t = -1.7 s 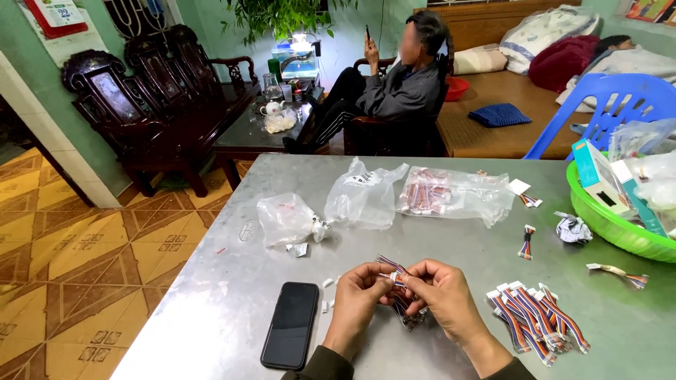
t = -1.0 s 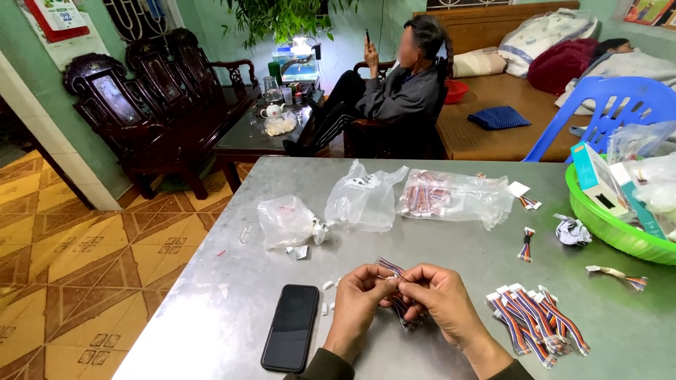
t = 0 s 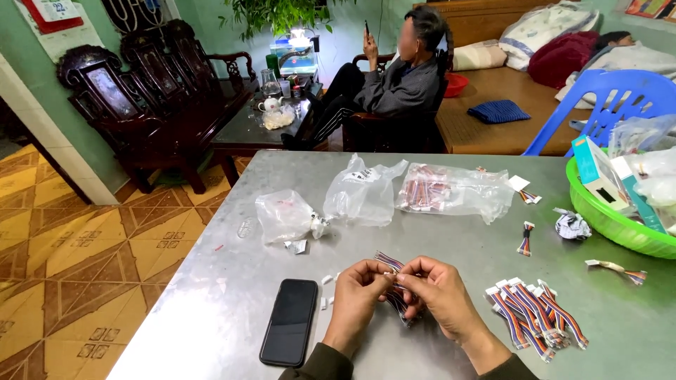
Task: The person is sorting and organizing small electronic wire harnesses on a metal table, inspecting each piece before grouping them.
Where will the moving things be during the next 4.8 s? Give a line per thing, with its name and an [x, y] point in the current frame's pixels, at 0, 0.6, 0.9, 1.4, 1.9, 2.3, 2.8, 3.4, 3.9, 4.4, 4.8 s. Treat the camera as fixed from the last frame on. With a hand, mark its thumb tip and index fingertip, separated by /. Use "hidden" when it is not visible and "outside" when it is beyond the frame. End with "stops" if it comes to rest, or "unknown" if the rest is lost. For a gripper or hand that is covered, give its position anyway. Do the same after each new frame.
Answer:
right hand: [396, 277]/[398, 281] [396, 275]/[399, 281] [397, 276]/[401, 282] [398, 276]/[402, 282] [399, 275]/[401, 282] [400, 273]/[405, 280] [410, 278]/[410, 282] stops

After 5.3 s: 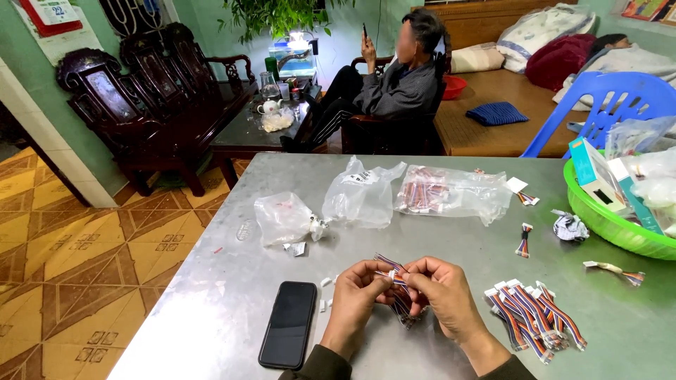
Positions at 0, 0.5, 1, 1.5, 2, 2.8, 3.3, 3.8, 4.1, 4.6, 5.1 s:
right hand: [403, 275]/[407, 285] [402, 275]/[404, 282] [400, 275]/[403, 284] [401, 276]/[405, 285] [400, 279]/[402, 286] [393, 278]/[391, 282] [398, 276]/[396, 281] [401, 274]/[400, 280] [400, 276]/[399, 283] [400, 274]/[400, 279] [408, 275]/[409, 282]

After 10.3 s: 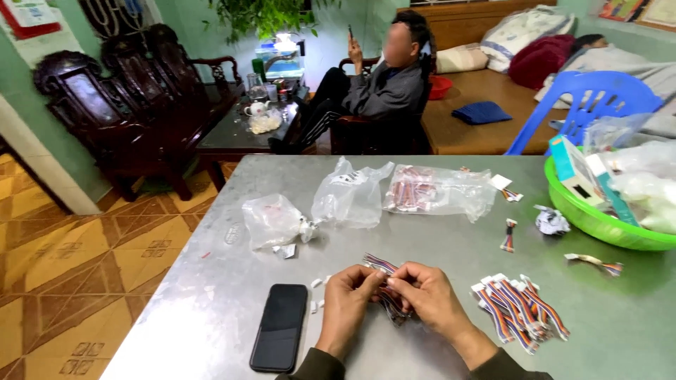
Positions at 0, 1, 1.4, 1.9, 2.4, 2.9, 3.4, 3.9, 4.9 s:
multicolored wire harness: [389, 282] [477, 291] [515, 295] stops
left hand: [383, 272]/[385, 282] [357, 261]/[362, 257] [359, 265]/[365, 261] [370, 269]/[373, 265] [388, 276]/[389, 289] [395, 286]/[391, 296] [392, 283]/[386, 291] [390, 283]/[383, 292] [391, 284]/[389, 293]
right hand: [389, 280]/[393, 291] [445, 276]/[442, 270] [390, 272]/[391, 262] [395, 260]/[398, 261] [381, 272]/[382, 274] [387, 270]/[402, 283] [383, 264]/[395, 277] [381, 266]/[391, 278] [380, 268]/[388, 277]

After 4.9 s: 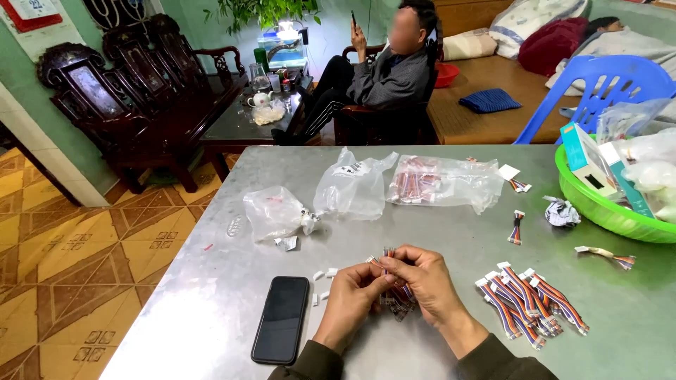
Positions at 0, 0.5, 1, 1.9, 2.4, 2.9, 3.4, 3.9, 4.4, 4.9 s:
multicolored wire harness: [388, 268] [389, 268] [394, 268] [396, 263] [377, 253] [380, 256] stops
left hand: [393, 277]/[390, 286] [394, 273]/[387, 286] [397, 282]/[396, 285] [395, 279]/[394, 286] [380, 266]/[379, 270] [384, 269]/[381, 275] [384, 269]/[382, 273] [383, 269]/[383, 276] [388, 272]/[383, 282] [386, 272]/[384, 276]
right hand: [381, 260]/[390, 269] [384, 254]/[397, 267] [390, 250]/[400, 263] [393, 248]/[406, 262] [380, 263]/[379, 262] [384, 260]/[388, 268] [389, 254]/[386, 252] [382, 264]/[384, 268] [388, 259]/[392, 264] [383, 265]/[383, 266]

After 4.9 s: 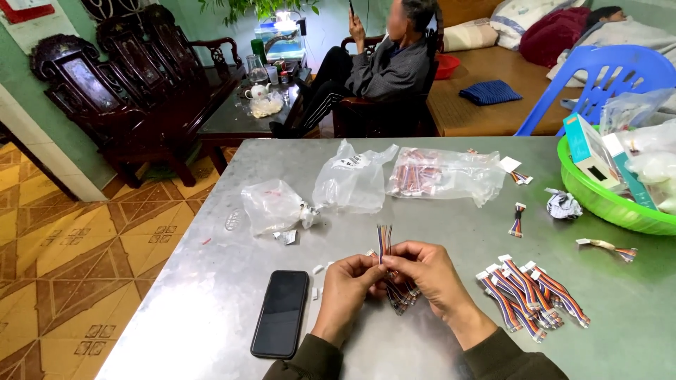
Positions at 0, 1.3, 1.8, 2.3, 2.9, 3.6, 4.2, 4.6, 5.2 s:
multicolored wire harness: [384, 250] [386, 251] [388, 250] [388, 251] [388, 251] [396, 254] [410, 252] stops
small white plastic connector: [330, 265] [330, 265] [330, 265] [330, 265] [330, 265] [330, 265] [330, 265] [338, 271] [370, 254]
left hand: [386, 266]/[384, 270] [384, 265]/[385, 271] [384, 263]/[383, 271] [382, 262]/[384, 268] [385, 264]/[386, 269] [389, 268]/[391, 273] [337, 268]/[339, 261] [343, 270]/[344, 268] [377, 258]/[369, 252]
right hand: [383, 259]/[383, 260] [383, 259]/[385, 263] [384, 257]/[396, 267] [386, 255]/[394, 263] [387, 257]/[387, 256] [389, 251]/[392, 255] [398, 244]/[399, 248] [398, 245]/[400, 250] [395, 252]/[397, 252]

